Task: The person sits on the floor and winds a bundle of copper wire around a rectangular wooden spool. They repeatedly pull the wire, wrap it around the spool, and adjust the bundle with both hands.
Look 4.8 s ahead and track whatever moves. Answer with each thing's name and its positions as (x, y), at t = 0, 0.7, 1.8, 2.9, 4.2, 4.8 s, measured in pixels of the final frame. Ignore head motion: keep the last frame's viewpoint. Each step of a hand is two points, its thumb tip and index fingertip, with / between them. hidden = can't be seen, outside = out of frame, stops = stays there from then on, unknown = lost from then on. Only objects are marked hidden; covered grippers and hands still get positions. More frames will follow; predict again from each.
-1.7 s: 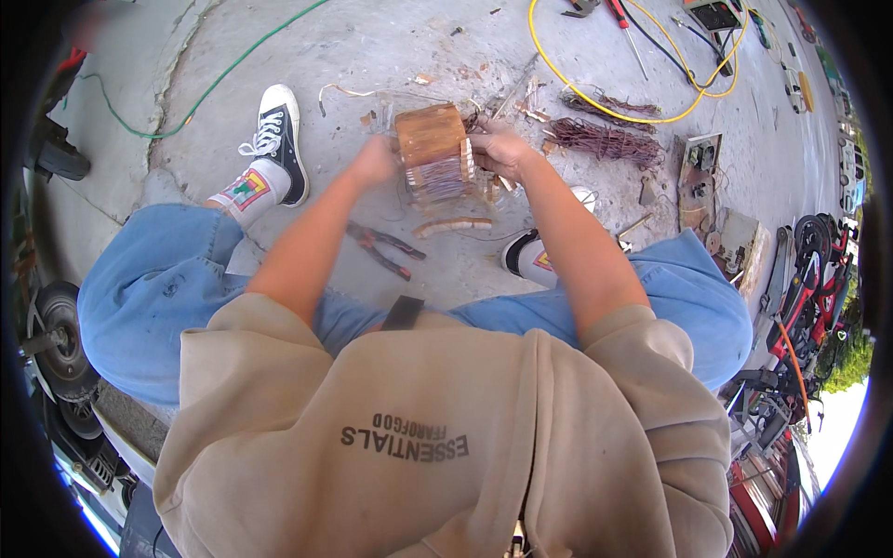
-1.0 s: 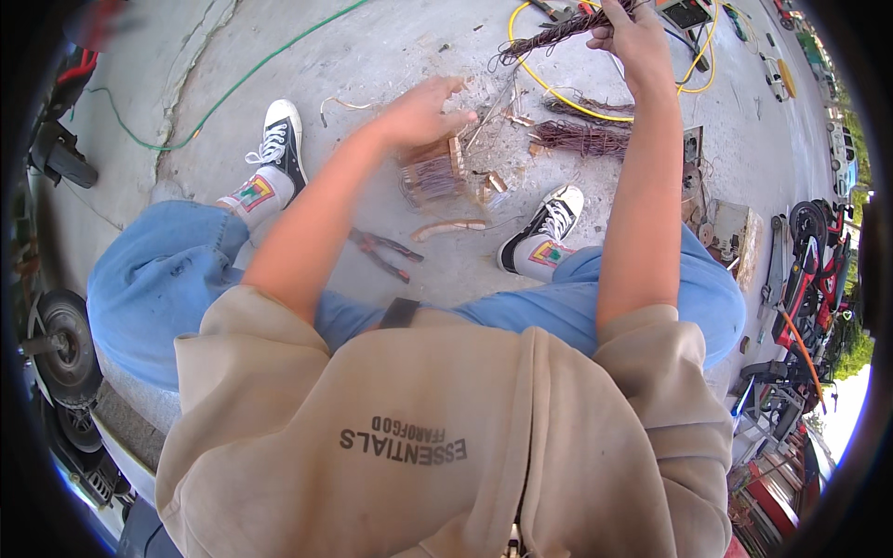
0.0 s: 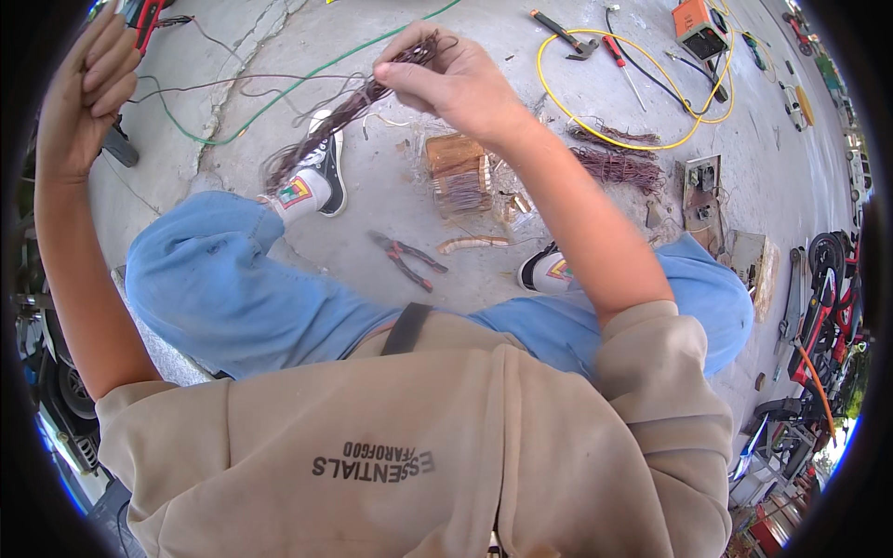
bundle of copper wire: (356, 105) (289, 83) (404, 133) (444, 131) (496, 189) (477, 151)
left hand: (119, 6)/(95, 59) (325, 78)/(328, 107) (434, 143)/(446, 155) (446, 138)/(433, 158) (494, 199)/(468, 189) (469, 165)/(461, 152)
right hand: (379, 76)/(383, 73) (467, 115)/(464, 136) outside/(507, 26) (510, 35)/(502, 40) (483, 122)/(476, 83) (489, 170)/(499, 156)

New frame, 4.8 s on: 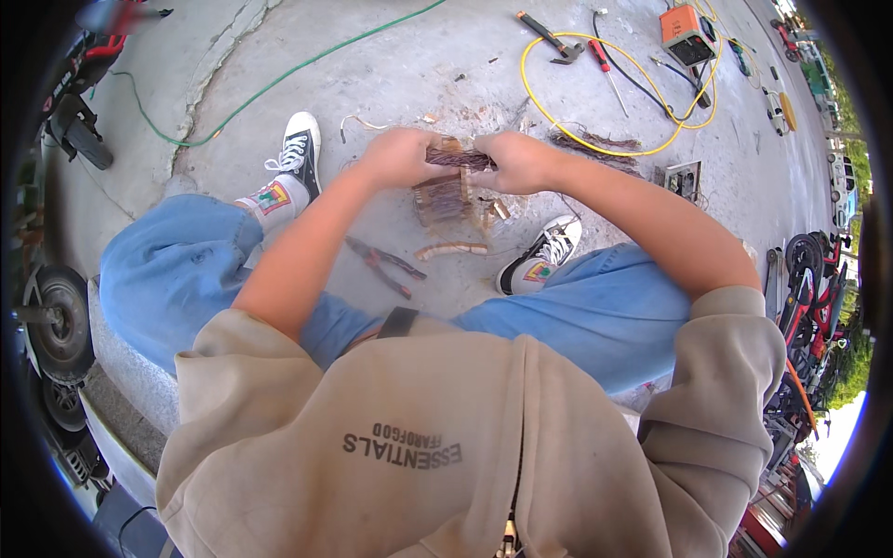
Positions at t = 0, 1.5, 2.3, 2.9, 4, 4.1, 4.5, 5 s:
rectangular spool wound with copper wire: (442, 188) (445, 203) (430, 205) (426, 211) stops
bundle of copper wire: (458, 158) (388, 173) (371, 146) (369, 137) (382, 203) (401, 200) (405, 171) (417, 176)
left hand: (449, 172)/(441, 158) (406, 192)/(410, 198) (391, 153)/(384, 175) (386, 121)/(395, 142) (388, 148)/(396, 166) (399, 149)/(413, 159) (429, 193)/(400, 162) (424, 183)/(411, 167)
right hand: (470, 178)/(480, 163) (453, 176)/(482, 188) (435, 220)/(441, 217) (392, 209)/(408, 181) (385, 145)/(374, 155) (394, 134)/(383, 151) (402, 118)/(401, 137) (438, 110)/(430, 132)

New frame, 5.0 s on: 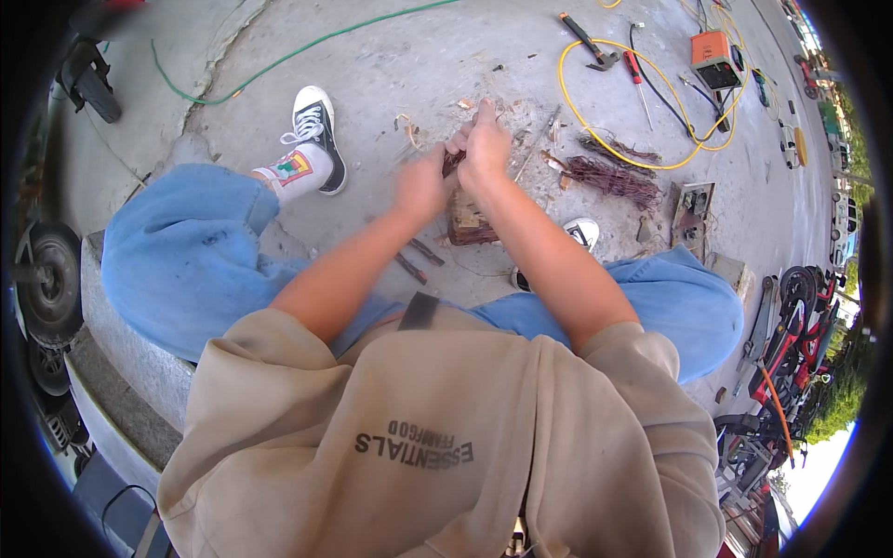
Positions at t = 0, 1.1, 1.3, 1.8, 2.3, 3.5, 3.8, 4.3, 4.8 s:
rectangular spool wound with copper wire: (474, 206) (474, 206) (474, 206) (474, 206) (478, 190) stops
bundle of copper wire: (452, 160) (450, 164) (397, 195) (377, 202) (436, 202) (431, 196) (512, 172) (649, 110) (789, 167)
left hand: (456, 169)/(444, 151) (443, 173)/(435, 162) (407, 200)/(402, 190) (381, 218)/(370, 218) (434, 217)/(426, 214) (432, 204)/(431, 205) (442, 201)/(440, 198) (462, 305)/(462, 294) (397, 225)/(380, 219)
right hand: (484, 98)/(473, 118) (464, 172)/(472, 159) (481, 147)/(492, 143) (515, 177)/(523, 180) (507, 200)/(493, 188) (506, 175)/(501, 176) (500, 169)/(496, 176) (654, 99)/(652, 113) (802, 163)/(792, 158)

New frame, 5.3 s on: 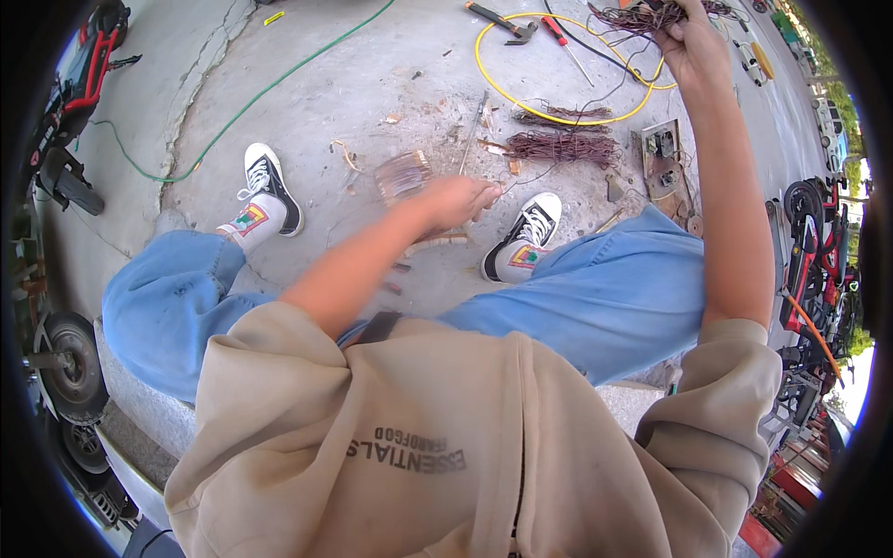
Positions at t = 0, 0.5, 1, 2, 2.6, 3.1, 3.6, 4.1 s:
rectangular spool wound with copper wire: (407, 186) (450, 193) (417, 213) stops
bundle of copper wire: (661, 15) (622, 81) (491, 81) (403, 63) outside (448, 14) (437, 63) (443, 46)
left hand: (493, 197)/(482, 193) (482, 42)/(462, 59) (293, 28)/(272, 60) (429, 130)/(408, 102) (352, 77)/(338, 14) (437, 106)/(410, 42) (451, 145)/(446, 142) (418, 96)/(391, 106)
right hand: outside/(674, 8) (618, 31)/(608, 41) (439, 105)/(457, 88) (369, 62)/(376, 66) outside/(405, 12) (392, 11)/(407, 19) (398, 7)/(414, 30) outside/(448, 17)

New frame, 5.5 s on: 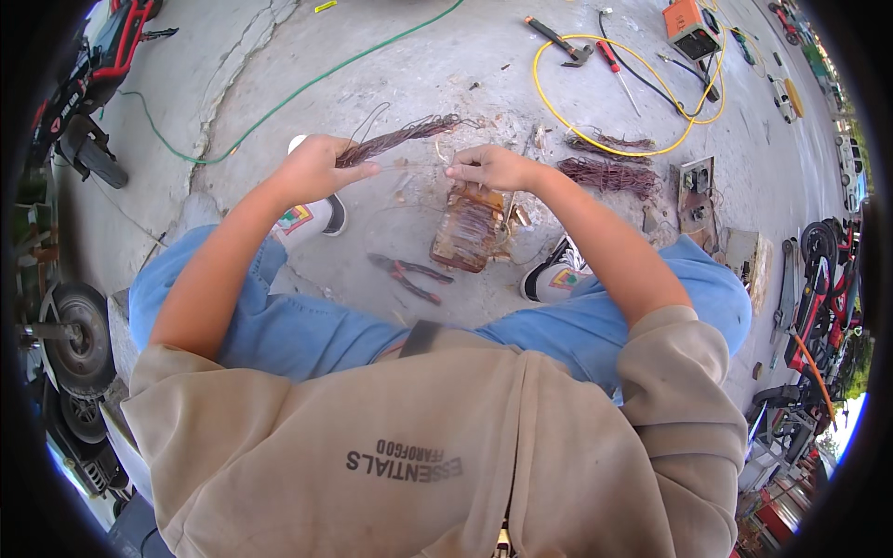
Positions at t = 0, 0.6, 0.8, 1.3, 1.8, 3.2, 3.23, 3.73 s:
rectangular spool wound with copper wire: (467, 227) (467, 227) (467, 227) (475, 208) (473, 201) (474, 211) stops
bundle of copper wire: (380, 144) (339, 168) (338, 152) (339, 170) (422, 199) (509, 216) (511, 217) (619, 176)
left hand: (376, 168)/(356, 163) (330, 180)/(319, 182) (325, 165)/(316, 165) (333, 187)/(317, 182) (420, 203)/(411, 197) (440, 188)/(441, 196) (437, 187)/(436, 195) (473, 174)/(463, 172)
right hand: (447, 172)/(457, 183) (466, 133)/(465, 139) (501, 190)/(514, 212) (501, 175)/(502, 197) (501, 164)/(495, 187) (513, 226)/(514, 216) (519, 226)/(524, 217) (617, 196)/(616, 160)

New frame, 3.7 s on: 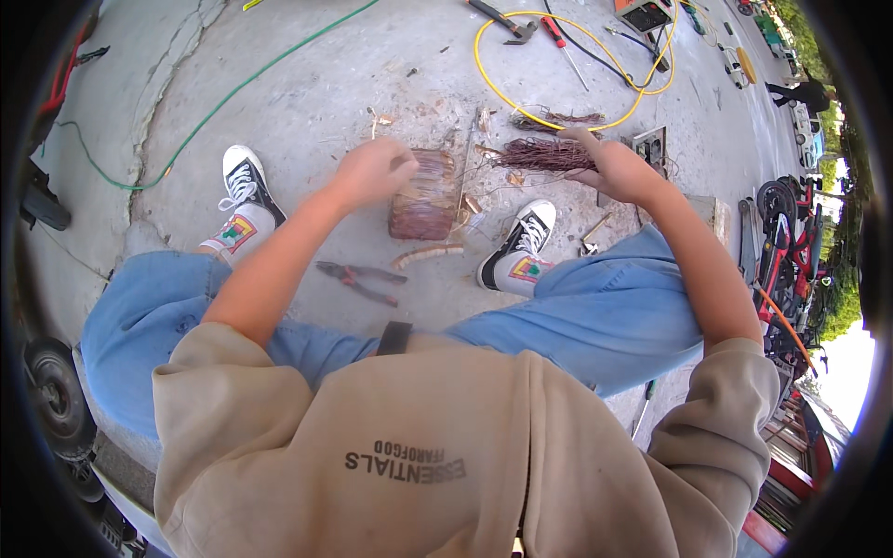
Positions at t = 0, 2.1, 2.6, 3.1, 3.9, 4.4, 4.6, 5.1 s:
bundle of copper wire: (572, 156) (783, 144) (817, 181) (851, 235) (713, 195) (704, 217) (716, 213) outside
left hand: (416, 168)/(405, 167) (153, 187)/(162, 209) (306, 127)/(281, 82) (367, 104)/(372, 125) (343, 254)/(323, 252) (366, 280)/(346, 278) (325, 189)/(304, 187) (584, 140)/(547, 171)
right hand: (572, 178)/(568, 140) (780, 167)/(782, 169) unknown

